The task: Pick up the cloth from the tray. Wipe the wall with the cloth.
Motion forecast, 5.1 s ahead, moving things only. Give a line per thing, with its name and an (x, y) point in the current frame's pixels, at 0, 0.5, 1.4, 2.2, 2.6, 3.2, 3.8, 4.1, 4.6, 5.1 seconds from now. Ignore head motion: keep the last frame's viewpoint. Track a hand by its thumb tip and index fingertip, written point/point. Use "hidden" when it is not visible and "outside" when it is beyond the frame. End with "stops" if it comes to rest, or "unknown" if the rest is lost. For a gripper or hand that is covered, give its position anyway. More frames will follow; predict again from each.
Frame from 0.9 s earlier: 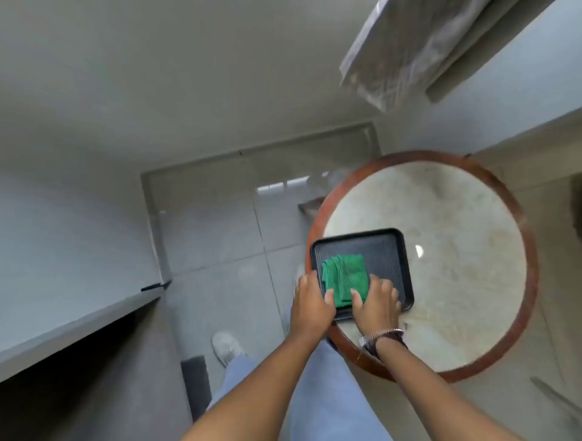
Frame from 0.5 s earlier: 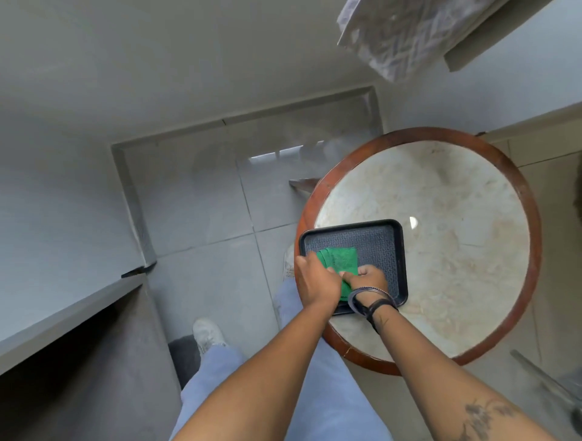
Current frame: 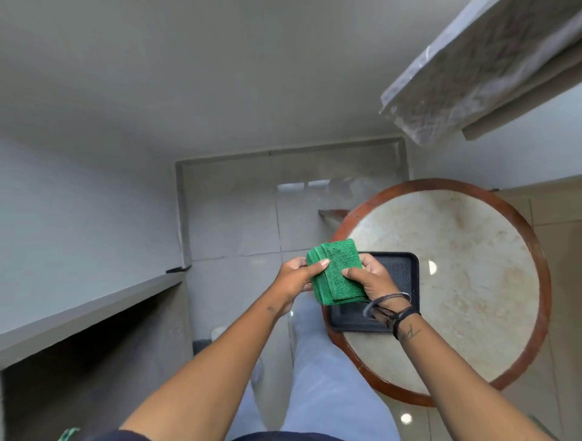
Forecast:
folded green cloth: (337, 271) (223, 254) (189, 229) (189, 238) (188, 226) (187, 224) (189, 245) (190, 253) (190, 256) (187, 229)
left hand: (327, 262)/(323, 262) (217, 248)/(213, 246) (172, 198)/(162, 184) (175, 200)/(162, 179) (175, 203)/(161, 180) stops
right hand: (341, 274)/(345, 262) (227, 256)/(227, 242) (178, 232)/(188, 222) (179, 232)/(184, 231) (183, 214)/(182, 215) (175, 218)/(182, 217) (187, 230)/(184, 236) (184, 238)/(183, 243) (184, 244)/(186, 247) (181, 219)/(183, 219)

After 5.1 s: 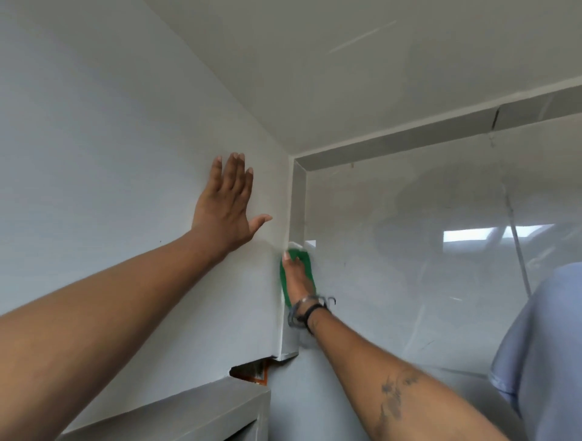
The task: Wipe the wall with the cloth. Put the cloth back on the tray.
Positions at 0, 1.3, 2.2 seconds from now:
folded green cloth: (297, 275) (307, 200) hidden
left hand: (271, 212)/(250, 161) (269, 130)/(261, 177) unknown
right hand: (285, 250)/(293, 255) (316, 182)/(307, 184) unknown

